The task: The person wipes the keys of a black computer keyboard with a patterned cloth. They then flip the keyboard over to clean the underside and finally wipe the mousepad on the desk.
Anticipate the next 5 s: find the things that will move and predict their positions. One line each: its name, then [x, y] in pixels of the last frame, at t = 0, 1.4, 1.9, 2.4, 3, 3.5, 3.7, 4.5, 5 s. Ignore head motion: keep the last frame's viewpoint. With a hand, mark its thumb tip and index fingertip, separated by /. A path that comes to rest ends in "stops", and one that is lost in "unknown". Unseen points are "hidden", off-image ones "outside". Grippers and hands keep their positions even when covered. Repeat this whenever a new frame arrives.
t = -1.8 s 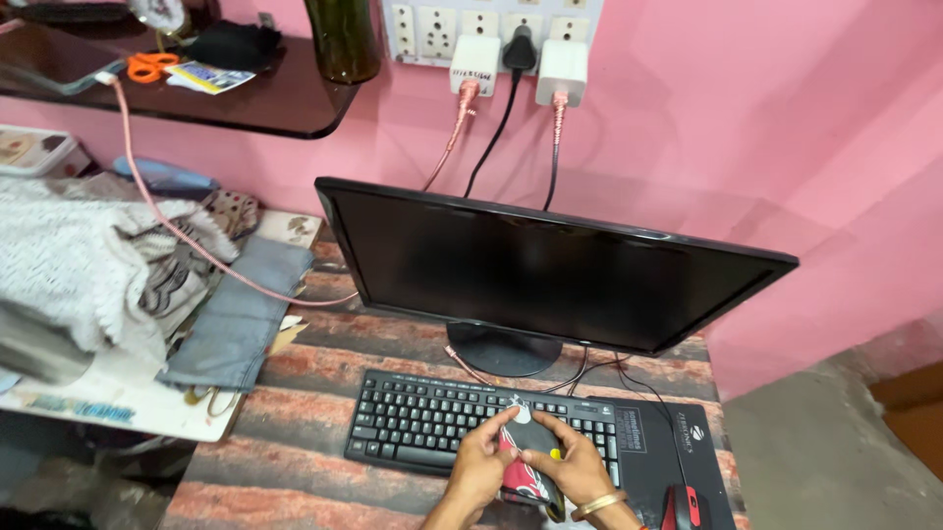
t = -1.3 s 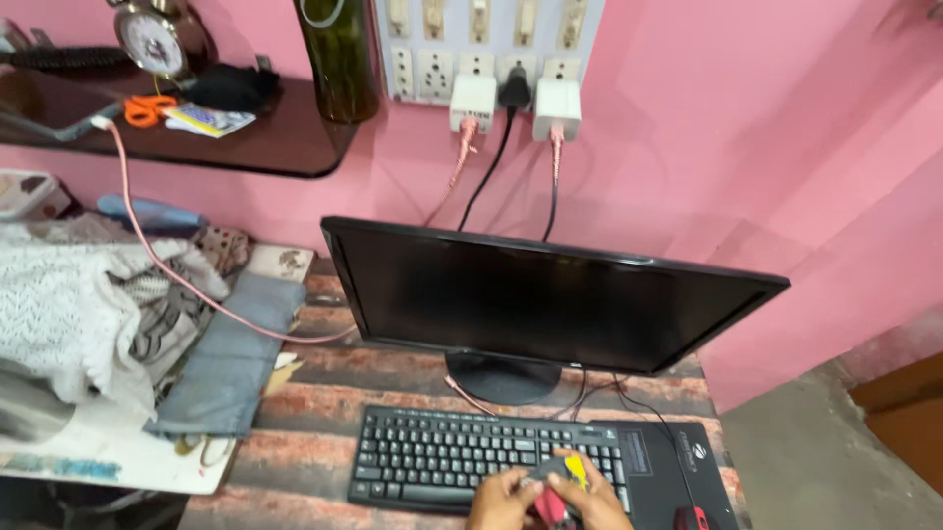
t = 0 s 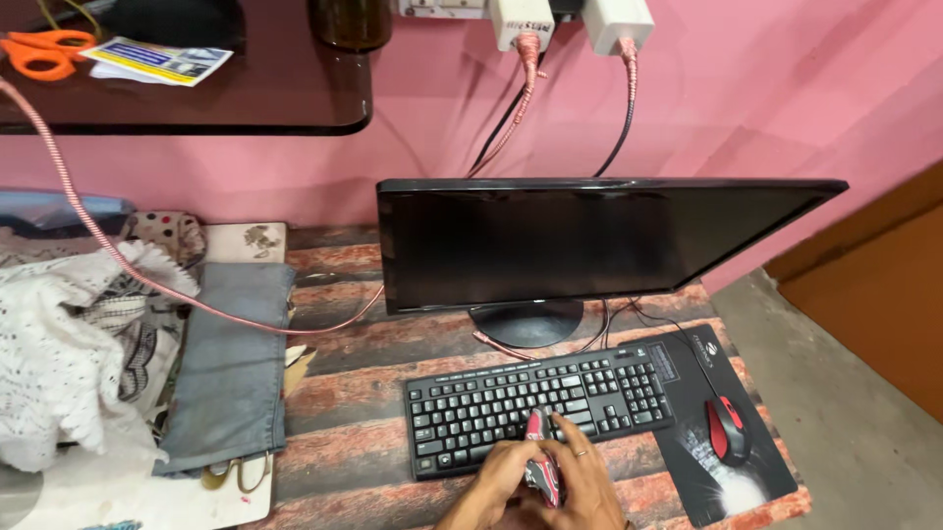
black and red patterned cloth: [544, 458] [538, 408] [522, 407] [556, 397] [558, 388] [489, 429] [539, 419] [496, 415] [494, 422]
left hand: [537, 449]/[548, 461] [429, 491]/[416, 381] stops
right hand: [533, 496]/[549, 445] [528, 407]/[513, 392] [508, 403]/[495, 400] [549, 387]/[539, 386] [569, 390]/[555, 375] [488, 442]/[469, 420] [548, 423]/[527, 405] [513, 399]/[490, 394] [503, 419]/[488, 410]

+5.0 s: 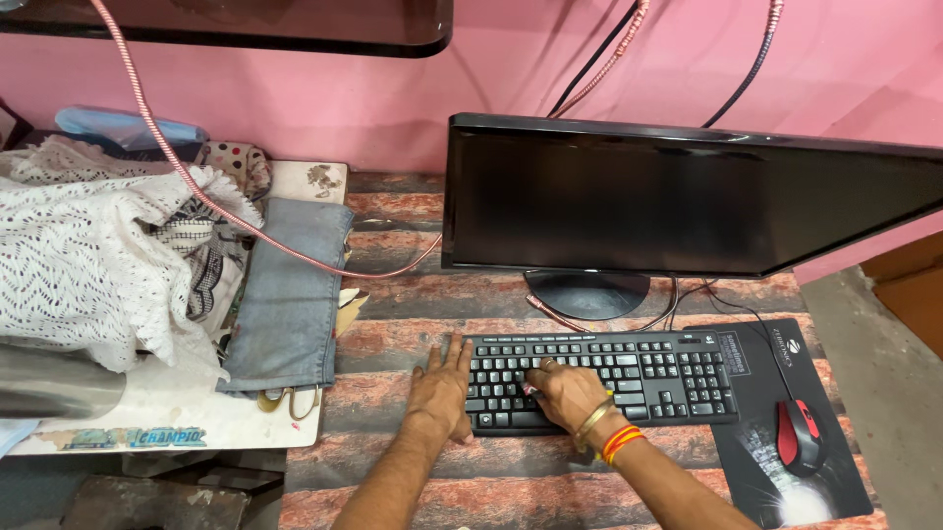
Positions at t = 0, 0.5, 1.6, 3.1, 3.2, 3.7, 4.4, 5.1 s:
black and red patterned cloth: [536, 389] [511, 388] [483, 395] [528, 432] [559, 427] [518, 437] [543, 434] [508, 415]
right hand: [545, 387]/[531, 376] [514, 381]/[504, 380] [486, 394]/[480, 385] [523, 433]/[513, 411] [562, 431]/[546, 412] [520, 439]/[510, 417] [561, 430]/[542, 409] [517, 413]/[503, 398]

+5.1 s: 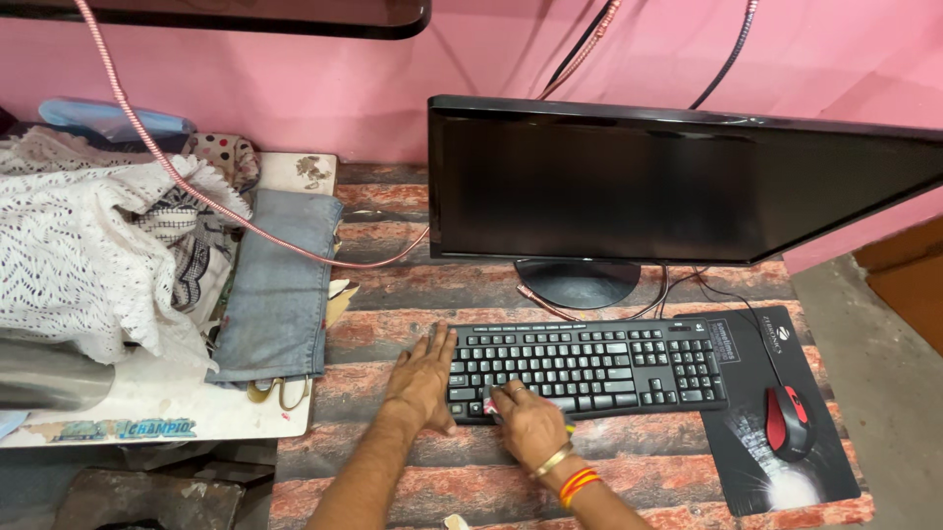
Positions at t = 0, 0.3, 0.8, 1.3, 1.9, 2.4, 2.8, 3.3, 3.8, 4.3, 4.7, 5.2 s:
black and red patterned cloth: [500, 406] [595, 387] [480, 416] [456, 423] [467, 393] [486, 391] [459, 393] [456, 399] [488, 377] [476, 380] [463, 380] [464, 364]
left hand: [446, 436]/[449, 328] [440, 434]/[452, 325] [435, 421]/[450, 325] [432, 417]/[449, 323] [436, 429]/[446, 326] stops
right hand: [508, 404]/[494, 390] [602, 396]/[591, 371] [465, 417]/[449, 404] [466, 430]/[451, 413] [474, 388]/[459, 379] [480, 389]/[473, 379] [453, 392]/[450, 384] [458, 395]/[454, 387] [492, 376]/[483, 364] [477, 376]/[467, 368] [472, 378]/[457, 371] [468, 362]/[458, 356]

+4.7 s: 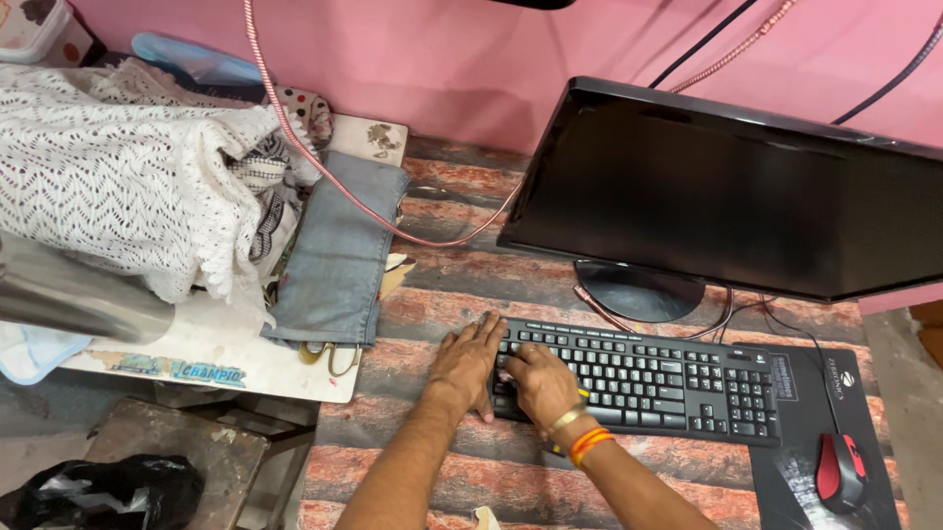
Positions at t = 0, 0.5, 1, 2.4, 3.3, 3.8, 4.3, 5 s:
black and red patterned cloth: [513, 375] [514, 360] [532, 367] [517, 349] [520, 337] [518, 333] [568, 346] [570, 363]
right hand: [522, 375]/[508, 366] [519, 358]/[509, 350] [545, 369]/[528, 355] [519, 349]/[520, 337] [522, 329]/[520, 323] [521, 329]/[521, 327] [569, 342]/[562, 328] [577, 361]/[560, 346]

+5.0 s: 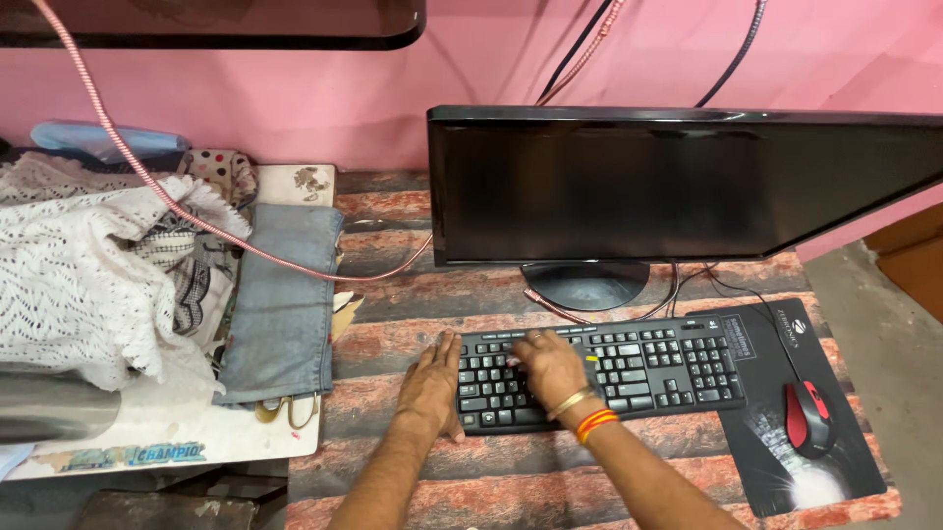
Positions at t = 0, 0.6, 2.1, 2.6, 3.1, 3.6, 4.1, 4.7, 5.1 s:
black and red patterned cloth: [528, 362] [522, 371] [609, 347] [613, 338] [682, 348] [650, 377] [651, 388] [559, 411] [662, 385]
right hand: [534, 359]/[515, 348] [532, 366]/[513, 359] [620, 346]/[593, 333] [620, 344]/[605, 328] [675, 348]/[654, 328] [635, 376]/[624, 343] [640, 414]/[619, 375] [542, 445]/[522, 407] [631, 395]/[634, 364]

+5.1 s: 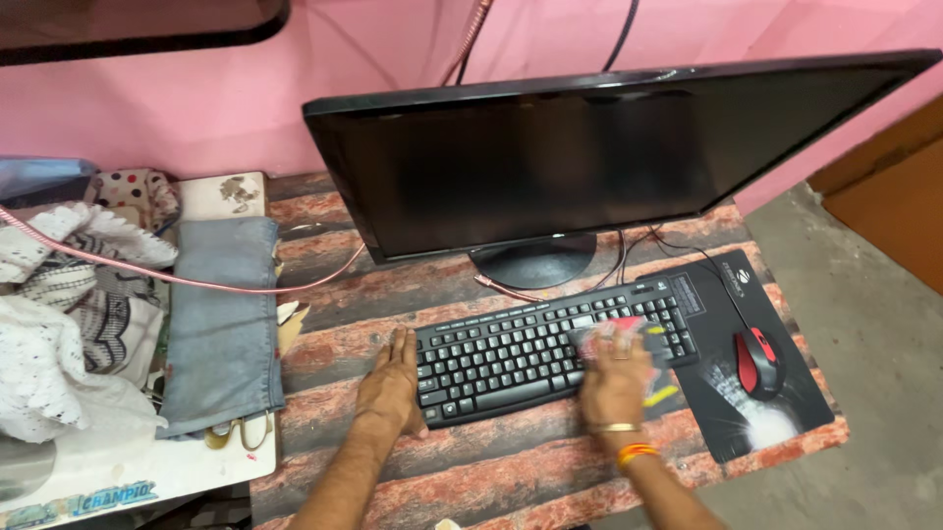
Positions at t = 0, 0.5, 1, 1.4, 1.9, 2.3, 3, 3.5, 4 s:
black and red patterned cloth: [622, 353] [616, 356] [684, 305] [687, 296] [717, 307] [721, 331] [706, 325] [552, 361] [558, 344]
black computer keyboard: [551, 353] [551, 353] [544, 352] [545, 356] [558, 325] [556, 363] [545, 359] [553, 358] [553, 358]
left hand: [419, 440]/[405, 329] [423, 438]/[405, 327] [446, 398]/[399, 344] [413, 348]/[406, 345] [360, 328]/[396, 343] [411, 373]/[411, 352] [434, 382]/[424, 362] [452, 446]/[413, 346] [433, 444]/[409, 344]
right hand: [593, 367]/[594, 336] [601, 384]/[587, 350] [679, 303]/[684, 308] [688, 295]/[695, 295] [732, 294]/[721, 290] [727, 322]/[715, 318] [724, 315]/[725, 316] [531, 380]/[518, 350] [552, 357]/[538, 335]

